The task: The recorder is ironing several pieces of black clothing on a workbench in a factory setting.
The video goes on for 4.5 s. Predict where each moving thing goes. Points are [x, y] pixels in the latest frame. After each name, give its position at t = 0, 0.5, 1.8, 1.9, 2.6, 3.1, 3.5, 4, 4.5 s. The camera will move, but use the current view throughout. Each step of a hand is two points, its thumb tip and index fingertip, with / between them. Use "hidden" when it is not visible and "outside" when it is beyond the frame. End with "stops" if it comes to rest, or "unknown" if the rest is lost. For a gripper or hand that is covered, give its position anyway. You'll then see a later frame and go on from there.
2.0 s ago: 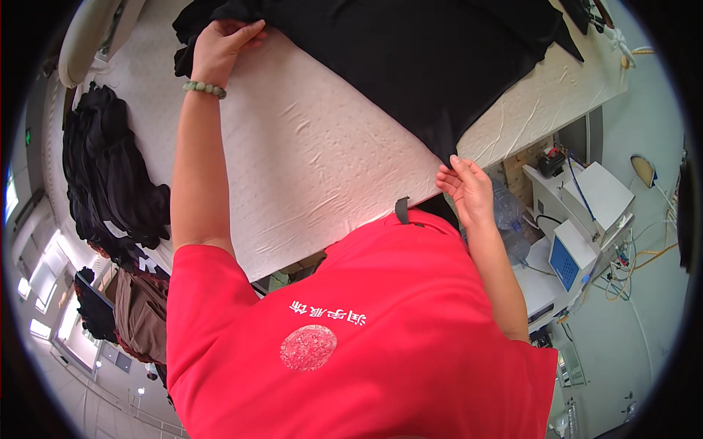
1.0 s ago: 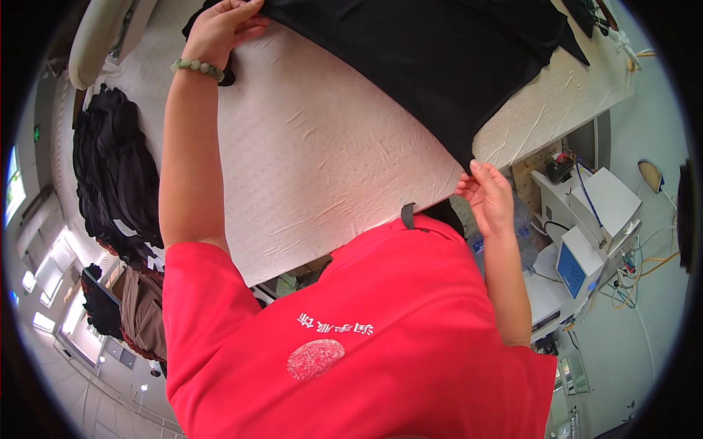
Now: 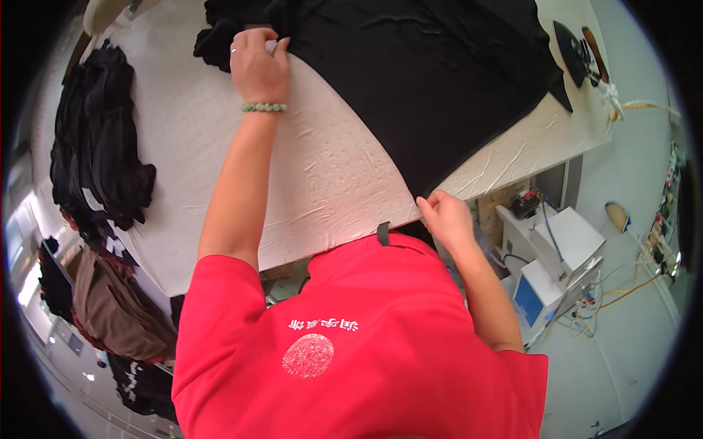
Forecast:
black long-sleeved blouse: [434, 55] [416, 24] [460, 59] [446, 48] [446, 48] [409, 11] [420, 5] [426, 64] [427, 85]
steam iron with wooden handle: [578, 55] [578, 55] [578, 55] [578, 55] [585, 55] [418, 137] [336, 74] [478, 214] [440, 205]
left hand: [284, 38]/[271, 42] [350, 92]/[288, 38] [399, 156]/[374, 119] [418, 184]/[401, 149] [384, 207]/[367, 189] [294, 36]/[276, 37] [287, 36]/[275, 40] [280, 36]/[269, 41] [290, 62]/[273, 58]
right hand: [423, 200]/[430, 204] [376, 17]/outside [485, 184]/[477, 166] [541, 112]/[547, 90] [595, 59]/[602, 65] [436, 121]/[441, 105] [325, 66]/[354, 49] [487, 239]/[494, 196] [451, 235]/[445, 193]

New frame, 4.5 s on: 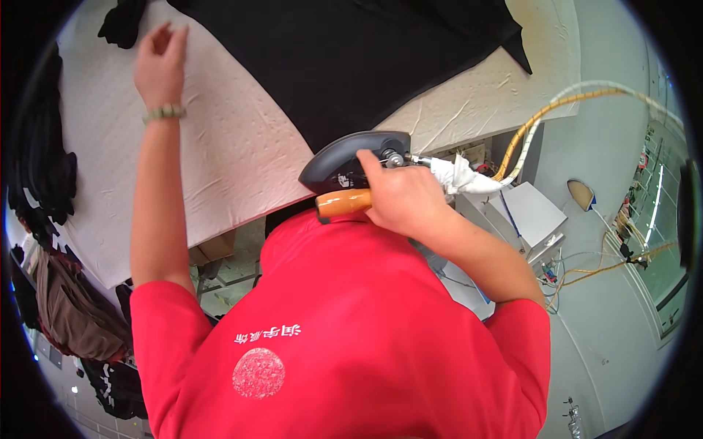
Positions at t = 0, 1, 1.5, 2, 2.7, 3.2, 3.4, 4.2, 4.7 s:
black long-sleeved blouse: [341, 33] [377, 23] [374, 26] [381, 33] [376, 30] [370, 2] outside outside [400, 24]
steam iron with wooden handle: [354, 170] [373, 133] [423, 113] [445, 106] [397, 140] [466, 113] [417, 91] [553, 31] [553, 31]
left hand: [185, 25]/[174, 24] [324, 165]/[313, 173] [322, 166]/[311, 170] [320, 168]/[309, 170] [324, 166]/[310, 168] [304, 110]/[294, 119] [273, 133]/[285, 136] [262, 116]/[257, 120] [236, 226]/[237, 221]
right hand: [373, 207]/[364, 156] [396, 156]/[387, 125] [442, 122]/[437, 94] [458, 113]/[464, 82] [425, 161]/[410, 131] [475, 122]/[482, 90] [463, 99]/[463, 66] [515, 33]/[529, 26] [536, 91]/[530, 97]

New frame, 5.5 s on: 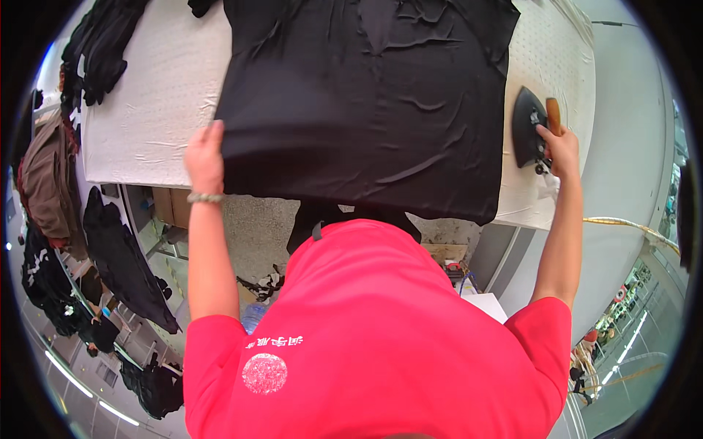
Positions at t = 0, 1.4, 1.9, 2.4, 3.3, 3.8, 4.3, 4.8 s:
black long-sleeved blouse: [368, 93] [379, 76] [407, 73] hidden [337, 70] [338, 76] [321, 90] [263, 89]
steam iron with wooden handle: [534, 128] hidden hidden [546, 124] [546, 124] [529, 136] [430, 129] [333, 108]
left hand: [216, 122]/[220, 128] outside outside unknown
right hand: [538, 125]/[545, 132] [484, 11]/[487, 3] [612, 30]/[596, 12] unknown

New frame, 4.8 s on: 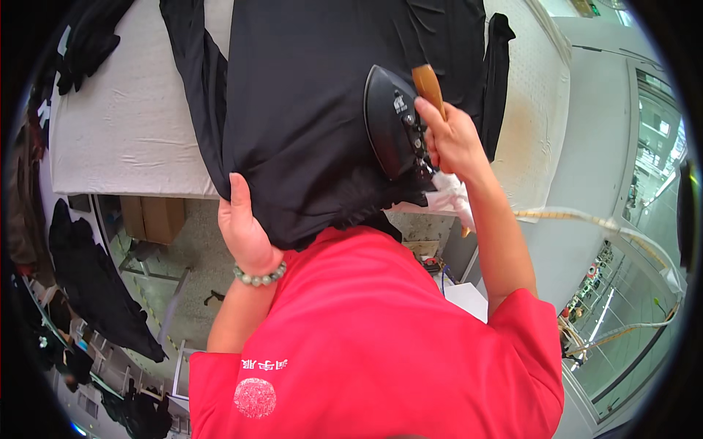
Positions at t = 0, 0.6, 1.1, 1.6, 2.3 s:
black long-sleeved blouse: [341, 88] [316, 93] [363, 86] [392, 83] [217, 390]
steam iron with wooden handle: [400, 119] [379, 56] [507, 151] [535, 163] hidden
left hand: [231, 175]/[248, 149] [226, 196]/[249, 165] [213, 191]/[235, 163] [206, 193]/[235, 157] [223, 436]/[213, 429]
right hand: [415, 105]/[423, 128] [389, 13]/[409, 49] [516, 147]/[519, 160] [456, 177]/[443, 188] [204, 214]/[194, 214]

